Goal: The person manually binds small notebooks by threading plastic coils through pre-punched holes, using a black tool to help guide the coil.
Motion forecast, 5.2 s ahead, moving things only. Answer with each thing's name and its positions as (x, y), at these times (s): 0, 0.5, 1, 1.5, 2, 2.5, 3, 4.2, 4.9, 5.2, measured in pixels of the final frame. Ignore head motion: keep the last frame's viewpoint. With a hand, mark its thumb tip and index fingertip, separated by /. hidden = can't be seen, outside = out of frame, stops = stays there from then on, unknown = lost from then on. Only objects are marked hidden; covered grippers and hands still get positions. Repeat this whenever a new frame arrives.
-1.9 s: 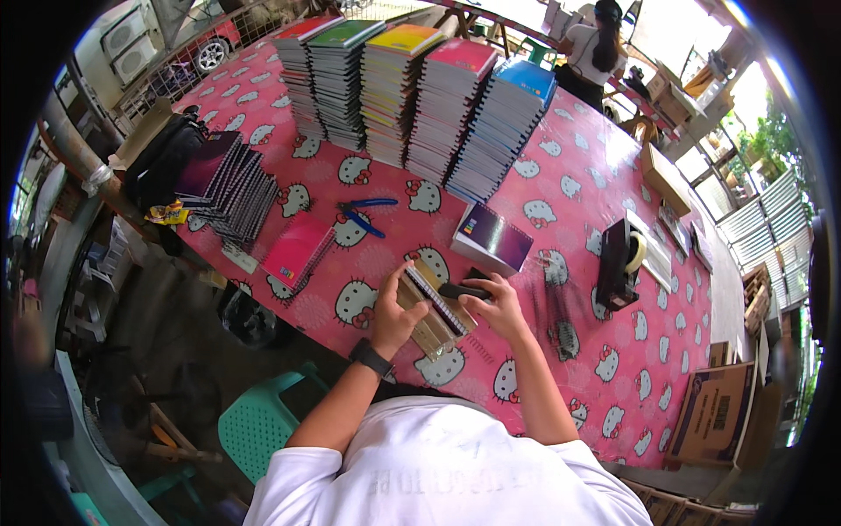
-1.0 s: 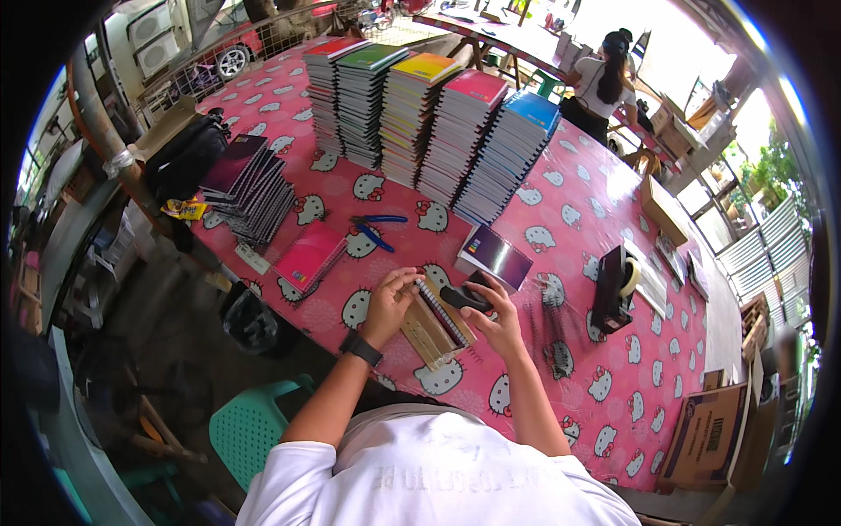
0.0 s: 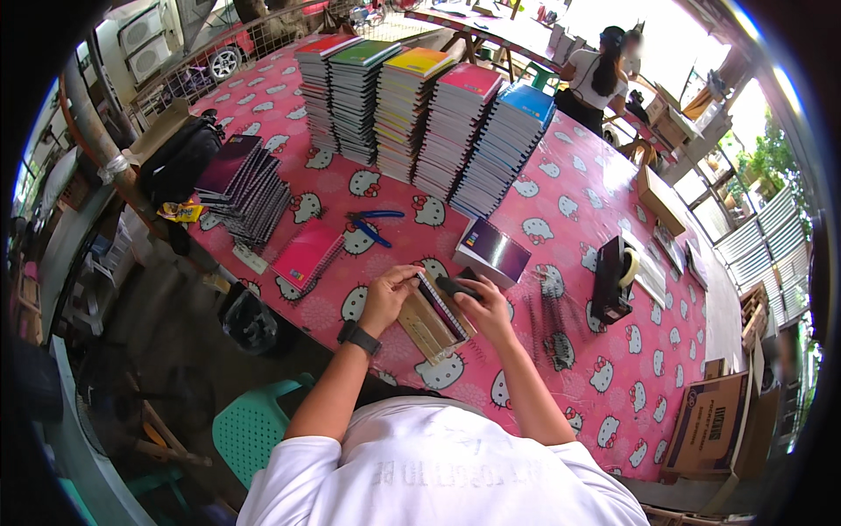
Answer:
purple notebook: (440, 306) (450, 314) (453, 313) (453, 316) (447, 312) (209, 161) (236, 151) (228, 160) stops
purple notebook: (494, 249) (494, 249) (494, 249) (494, 249) (494, 249) (494, 249) (494, 249) (492, 243) (491, 243) (516, 223)
left hand: (417, 280)/(422, 269) (438, 288)/(444, 279) (453, 293)/(453, 283) (463, 297)/(454, 288) (453, 292)/(446, 287) (195, 173)/(176, 170) (241, 182)/(240, 163) (413, 260)/(416, 257) stops
right hand: (458, 300)/(457, 280) (445, 305)/(456, 281) (450, 295)/(463, 288) (466, 293)/(468, 290) (459, 289)/(461, 283) (501, 291)/(505, 277) (494, 276)/(500, 257) (496, 267)/(500, 256) (497, 268)/(499, 256) (527, 246)/(527, 230)

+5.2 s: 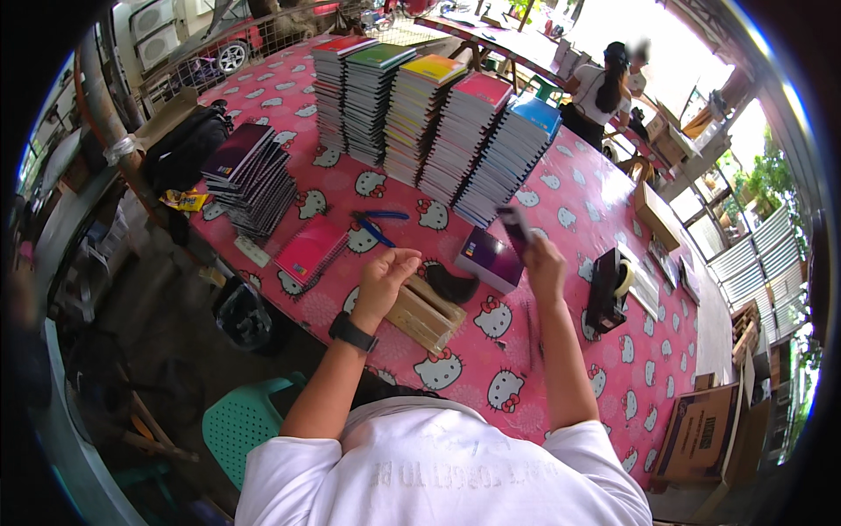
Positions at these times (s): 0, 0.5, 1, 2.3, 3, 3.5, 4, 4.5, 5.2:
purple notebook: (515, 229) (455, 292) (436, 301) (422, 298) (424, 299) (420, 295) (423, 298) (422, 304) (414, 306)
black coil guide tool: (452, 284) (452, 284) (452, 284) (452, 284) (452, 284) (466, 298) (483, 314) (468, 316) (455, 298)
tan slotted notebook holder: (423, 314) (423, 314) (423, 314) (423, 314) (423, 314) (423, 314) (423, 314) (424, 306) (400, 310)
black plastic coil: hidden hidden hidden (487, 336) (477, 336) (477, 346) (479, 352) (473, 352) (469, 344)
left hand: (416, 259)/(419, 256) (427, 289)/(435, 278) (418, 284)/(408, 261) (460, 326)/(459, 295) (459, 330)/(464, 298) (459, 330)/(461, 320) (448, 335)/(455, 321) (417, 313)/(396, 271) (427, 307)/(403, 266)
right hand: (525, 252)/(526, 236) (472, 319)/(485, 296) (448, 327)/(473, 290) (485, 334)/(481, 317) (473, 336)/(472, 309) (473, 295)/(477, 290) (472, 341)/(480, 307) (470, 337)/(463, 317) (470, 332)/(480, 288)

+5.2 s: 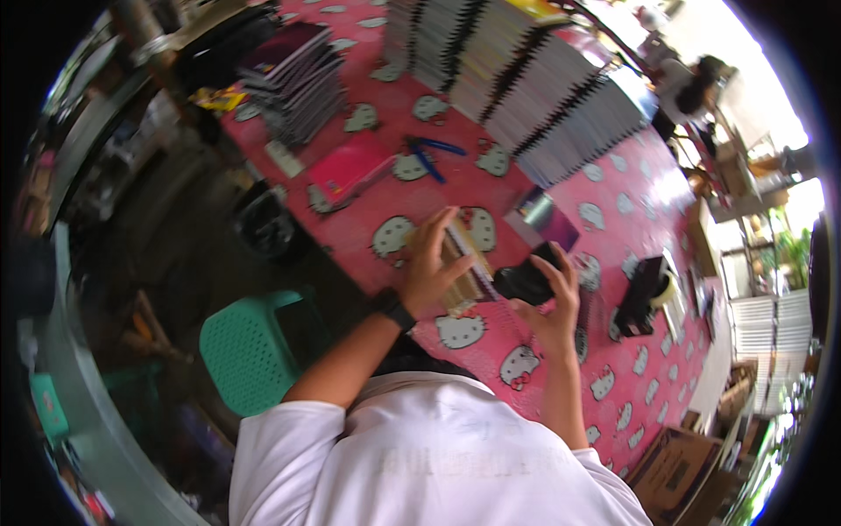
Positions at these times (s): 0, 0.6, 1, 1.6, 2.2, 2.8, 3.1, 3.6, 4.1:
purple notebook: (467, 262) (475, 253) (475, 256) (476, 253) (477, 255) (471, 257) (478, 268) (485, 258) (482, 259)
black coil guide tool: (528, 279) (517, 288) (525, 299) (539, 309) (533, 309) (536, 294) (544, 294) (509, 287) (568, 280)
tan slotted notebook holder: (460, 272) (458, 268) (463, 272) (463, 269) (466, 270) (464, 269) (471, 281) (472, 276) (463, 251)
black plastic coil: (506, 316) (512, 318) (512, 320) (512, 320) (512, 320) (512, 320) (517, 322) (522, 317) (527, 312)
left hand: (473, 260)/(459, 209) (476, 243)/(450, 206) (464, 232)/(442, 204) (469, 230)/(445, 202) (461, 231)/(445, 204) (461, 229)/(443, 198) (483, 265)/(485, 246) (489, 258)/(490, 245) (492, 282)/(505, 274)
right hand: (510, 302)/(535, 259) (509, 313)/(519, 268) (526, 322)/(525, 277) (540, 332)/(544, 284) (531, 334)/(534, 285) (531, 310)/(534, 278) (520, 311)/(545, 274) (501, 315)/(507, 272) (538, 299)/(572, 266)

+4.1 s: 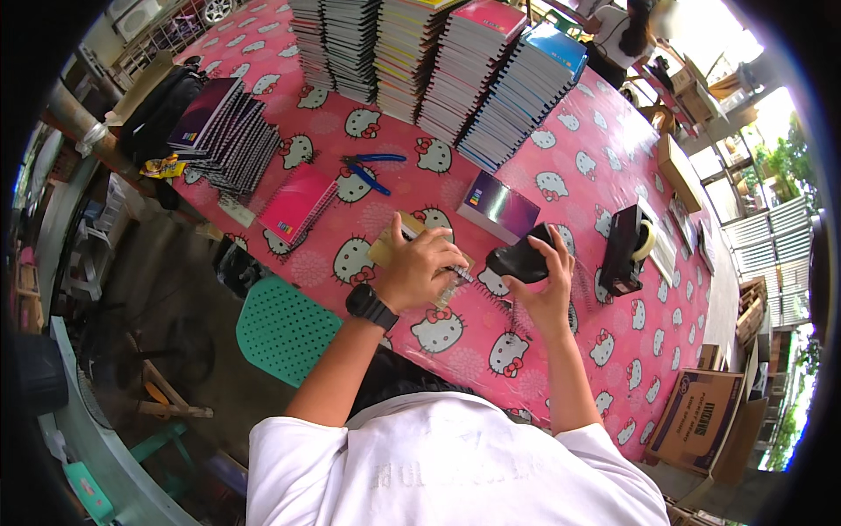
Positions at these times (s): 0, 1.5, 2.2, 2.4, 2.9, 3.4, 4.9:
purple notebook: (436, 259) (418, 254) (420, 263) (420, 264) (419, 259) (421, 259) (432, 261)
black coil guide tool: (522, 259) (484, 263) (487, 266) (483, 248) (454, 243) (430, 241) (461, 228)
black plastic coil: (494, 299) (489, 302) (473, 296) (463, 286) (464, 287) (447, 278) hidden
left hand: (452, 279)/(463, 267) (445, 276)/(448, 268) (419, 265)/(393, 220) (420, 266)/(397, 224) (425, 264)/(403, 222) (428, 260)/(404, 221) (431, 249)/(431, 240)
right hand: (502, 284)/(527, 242) (493, 267)/(465, 255) (472, 292)/(470, 261) (464, 285)/(468, 253) (451, 264)/(458, 233) (439, 255)/(444, 229) (441, 257)/(448, 236)

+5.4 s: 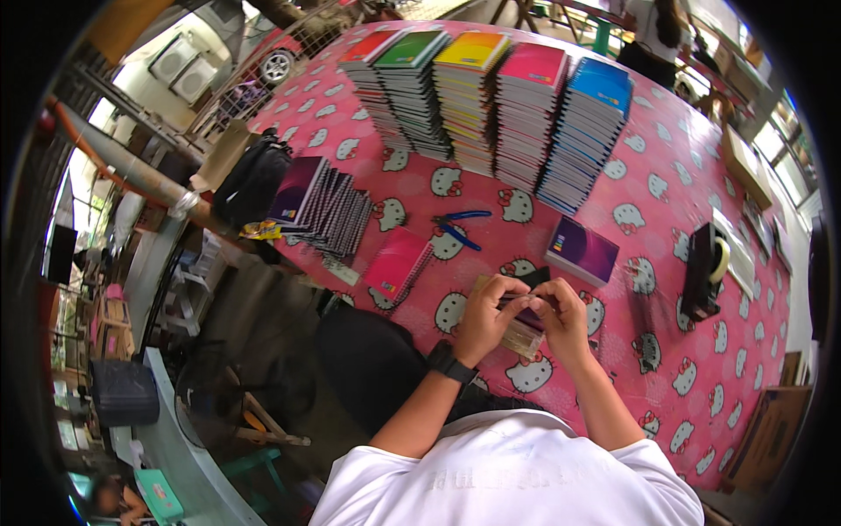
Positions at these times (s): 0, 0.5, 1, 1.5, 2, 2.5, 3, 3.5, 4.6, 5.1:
purple notebook: (524, 312) (278, 199) (300, 184) stops
purple notebook: (583, 250) (583, 250) (583, 250) (576, 244) (579, 245) (521, 305) (539, 321) (519, 314) (524, 311) (518, 307)
black coil guide tool: (534, 277) (534, 277) (534, 277) (534, 277) (534, 277) (534, 277) (534, 277) (534, 277) (617, 320) (611, 311)
tan slotted notebook holder: (516, 330) (516, 330) (516, 330) (518, 323) (519, 329) (513, 311) stops
left hand: (524, 298)/(521, 289) (273, 142)/(278, 144) (374, 176)/(360, 155) (485, 302)/(512, 297) (509, 304)/(528, 275) (503, 294)/(510, 279) (516, 302)/(526, 295) (495, 281)/(490, 260) (516, 301)/(509, 276) (532, 325)/(542, 320)
right hand: (527, 301)/(533, 295) (559, 293)/(564, 268) (591, 276)/(594, 260) (573, 271)/(576, 247) (580, 259)/(581, 243) (551, 330)/(569, 303) (557, 349)/(563, 334) (524, 351)/(542, 311) (601, 330)/(615, 317) (589, 311)/(605, 294)

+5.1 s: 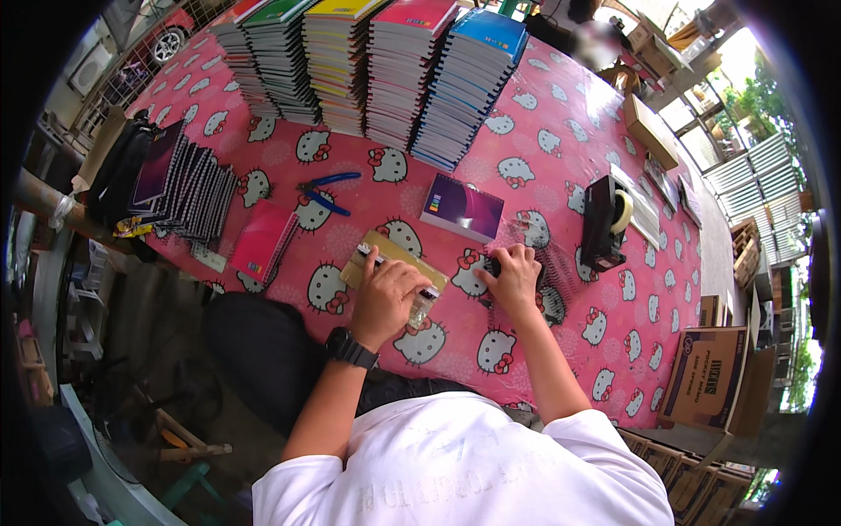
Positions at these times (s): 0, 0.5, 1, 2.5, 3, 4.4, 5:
black coil guide tool: (505, 268) (519, 274) (519, 274) (467, 273) (460, 295) (422, 261) (392, 252)
black plastic coil: hidden (469, 295) (458, 300) (454, 316) (453, 323) (428, 298) (413, 282)
left hand: (417, 290)/(427, 284) (421, 291)/(429, 286) (423, 292)/(429, 286) (429, 300)/(429, 292) (404, 287)/(392, 246) (378, 273)/(362, 243) (376, 269)/(363, 242)
right hand: (480, 271)/(496, 252) (466, 294)/(463, 276) (459, 303)/(452, 290) (493, 273)/(456, 257) (475, 321)/(453, 289) (431, 286)/(414, 260) (408, 276)/(395, 251)

